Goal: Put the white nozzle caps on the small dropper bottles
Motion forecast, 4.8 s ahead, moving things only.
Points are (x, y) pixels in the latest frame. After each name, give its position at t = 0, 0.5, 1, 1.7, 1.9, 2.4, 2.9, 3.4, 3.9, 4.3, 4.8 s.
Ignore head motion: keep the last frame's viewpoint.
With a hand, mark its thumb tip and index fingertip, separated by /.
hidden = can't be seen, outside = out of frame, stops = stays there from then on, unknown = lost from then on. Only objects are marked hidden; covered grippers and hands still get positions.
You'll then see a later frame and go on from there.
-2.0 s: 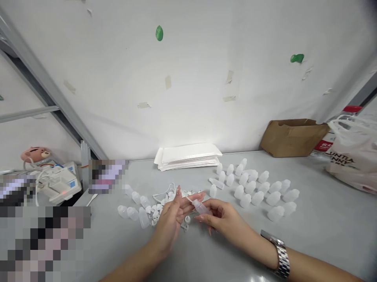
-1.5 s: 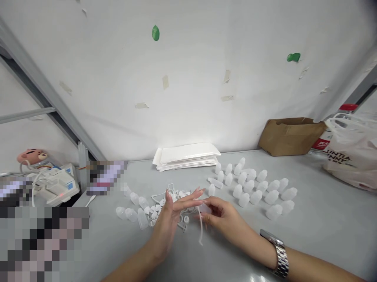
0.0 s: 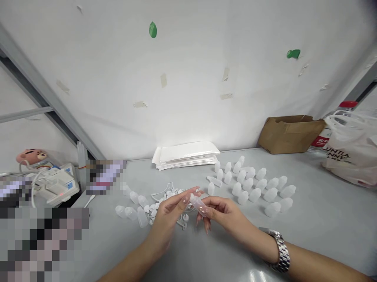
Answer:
small translucent dropper bottle: (199, 204) (204, 206) (202, 208) (200, 209) (201, 211) (202, 207) (200, 207) (203, 213) (201, 208) (201, 208) (198, 207)
left hand: (187, 195)/(196, 190) (195, 202)/(198, 194) (195, 204)/(199, 198) (193, 200)/(197, 200) (194, 200)/(195, 204) (193, 198)/(198, 195) (194, 198)/(196, 199) (199, 205)/(200, 205) (194, 198)/(197, 199) (195, 198)/(200, 199) (197, 209)/(196, 190)
right hand: (199, 207)/(197, 213) (202, 213)/(201, 203) (200, 213)/(196, 212) (201, 209)/(202, 221) (204, 207)/(208, 226) (205, 201)/(203, 218) (199, 206)/(203, 219) (204, 207)/(212, 226) (198, 215)/(197, 214) (200, 209)/(199, 218) (205, 204)/(200, 221)

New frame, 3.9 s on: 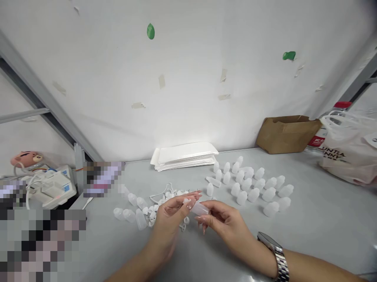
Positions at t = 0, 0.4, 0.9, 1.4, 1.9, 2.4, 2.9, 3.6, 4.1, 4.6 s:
small translucent dropper bottle: (200, 209) (200, 208) (197, 208) (202, 203) (200, 210) (182, 192) (180, 191) (195, 210) stops
white nozzle cap with tether: (188, 202) (188, 203) (188, 202) (192, 198) (193, 205) (196, 215) (200, 226) (203, 206) stops
left hand: (193, 199)/(196, 200) (194, 199)/(199, 200) (196, 210)/(195, 191) (181, 189)/(197, 190) (201, 215)/(201, 200) (184, 192)/(184, 183) (184, 191)/(184, 183) (201, 214)/(205, 200) (196, 212)/(197, 188) (198, 213)/(193, 186)
right hand: (197, 216)/(196, 215) (199, 210)/(198, 219) (204, 205)/(199, 222) (208, 194)/(201, 215) (207, 194)/(204, 226) (203, 214)/(201, 207) (198, 221)/(199, 225) (209, 201)/(206, 204) (207, 206)/(201, 200) (207, 204)/(206, 206)

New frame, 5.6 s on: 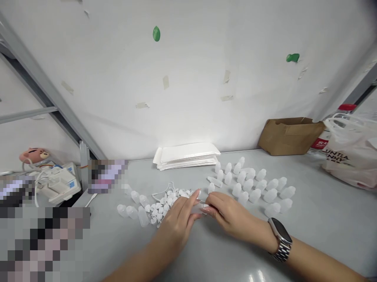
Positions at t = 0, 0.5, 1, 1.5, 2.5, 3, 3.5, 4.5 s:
small translucent dropper bottle: (196, 208) (195, 208) (189, 197) (183, 193) (189, 201) (191, 207) stops
white nozzle cap with tether: (204, 207) (203, 207) (196, 192) (184, 183) (198, 195) (202, 200) stops
left hand: (196, 214)/(200, 192) (195, 210)/(198, 188) (191, 199)/(191, 183) (187, 190)/(185, 184) (195, 203)/(198, 193) (199, 208)/(201, 195) (199, 208)/(201, 196) (199, 207)/(203, 198)
right hand: (205, 206)/(210, 215) (206, 207)/(210, 216) (216, 183)/(212, 198) (211, 194)/(207, 188) (214, 192)/(209, 193) (213, 190)/(214, 196) (213, 190)/(213, 196) (211, 193)/(211, 201)

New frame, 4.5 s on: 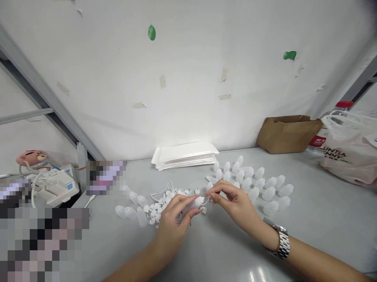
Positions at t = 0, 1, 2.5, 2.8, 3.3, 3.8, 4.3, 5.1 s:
small translucent dropper bottle: (190, 207) (192, 204) (186, 169) (186, 169) (184, 167) stops
white nozzle cap with tether: (200, 201) (201, 199) (192, 166) (192, 166) (190, 161) (187, 156) (185, 160) (185, 160)
left hand: (197, 207)/(201, 198) (199, 208)/(201, 196) (182, 201)/(183, 199) (181, 200)/(183, 199) (180, 200)/(181, 203) (181, 200)/(181, 203) (181, 200)/(183, 200) (176, 197)/(181, 195)
right hand: (209, 192)/(209, 200) (211, 191)/(209, 198) (203, 185)/(207, 181) (194, 170)/(193, 168) (190, 167)/(190, 165) (185, 162)/(186, 161) (185, 155)/(186, 151) (205, 188)/(209, 193)

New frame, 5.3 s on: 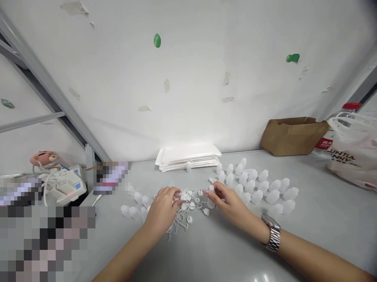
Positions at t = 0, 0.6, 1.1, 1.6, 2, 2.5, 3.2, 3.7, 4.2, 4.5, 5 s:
small translucent dropper bottle: (211, 197) (208, 191) (203, 202) (205, 199) (203, 204) (203, 204) (204, 201) (203, 202) (204, 202) (202, 204) (202, 204)
white nozzle cap with tether: (180, 195) (181, 191) (190, 196) (191, 195) (193, 199) (195, 200) (194, 197) (193, 197) (195, 197) (194, 200) (194, 203)
left hand: (179, 199)/(182, 195) (177, 194)/(183, 189) (192, 200)/(190, 192) (193, 200)/(189, 192) (195, 203)/(194, 196) (197, 202)/(195, 196) (192, 196)/(192, 193) (191, 195)/(190, 193) (191, 197)/(194, 193) (194, 202)/(194, 194) (196, 203)/(198, 196)
right hand: (206, 190)/(215, 198) (203, 194)/(205, 193) (200, 208)/(199, 205) (202, 205)/(202, 202) (200, 209)/(200, 206) (201, 210)/(198, 203) (202, 206)/(201, 203) (200, 208)/(200, 203) (202, 206)/(201, 203) (201, 210)/(197, 202) (199, 211)/(195, 203)

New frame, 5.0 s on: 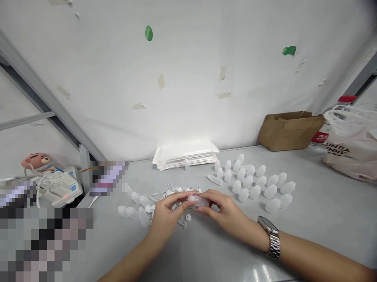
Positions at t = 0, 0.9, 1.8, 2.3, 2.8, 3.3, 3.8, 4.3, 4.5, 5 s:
small translucent dropper bottle: (200, 202) (202, 201) (200, 196) (200, 197) (201, 201) (200, 205) (200, 206) (196, 203) (198, 211) (198, 200)
white nozzle cap with tether: (191, 201) (191, 199) (193, 191) (191, 191) (191, 197) (189, 201) (187, 200) (187, 195) (196, 203) (187, 193)
left hand: (194, 201)/(195, 194) (193, 201)/(193, 193) (192, 200)/(195, 188) (191, 196)/(195, 189) (189, 194)/(192, 192) (192, 197)/(194, 196) (190, 200)/(195, 197) (189, 195)/(192, 191) (197, 204)/(199, 196) (183, 191)/(192, 189)
right hand: (198, 209)/(193, 200) (200, 207)/(200, 197) (202, 200)/(199, 201) (199, 201)/(199, 201) (202, 209)/(204, 203) (201, 216)/(201, 206) (198, 211)/(202, 211) (195, 212)/(196, 205) (191, 216)/(195, 223) (196, 205)/(195, 202)

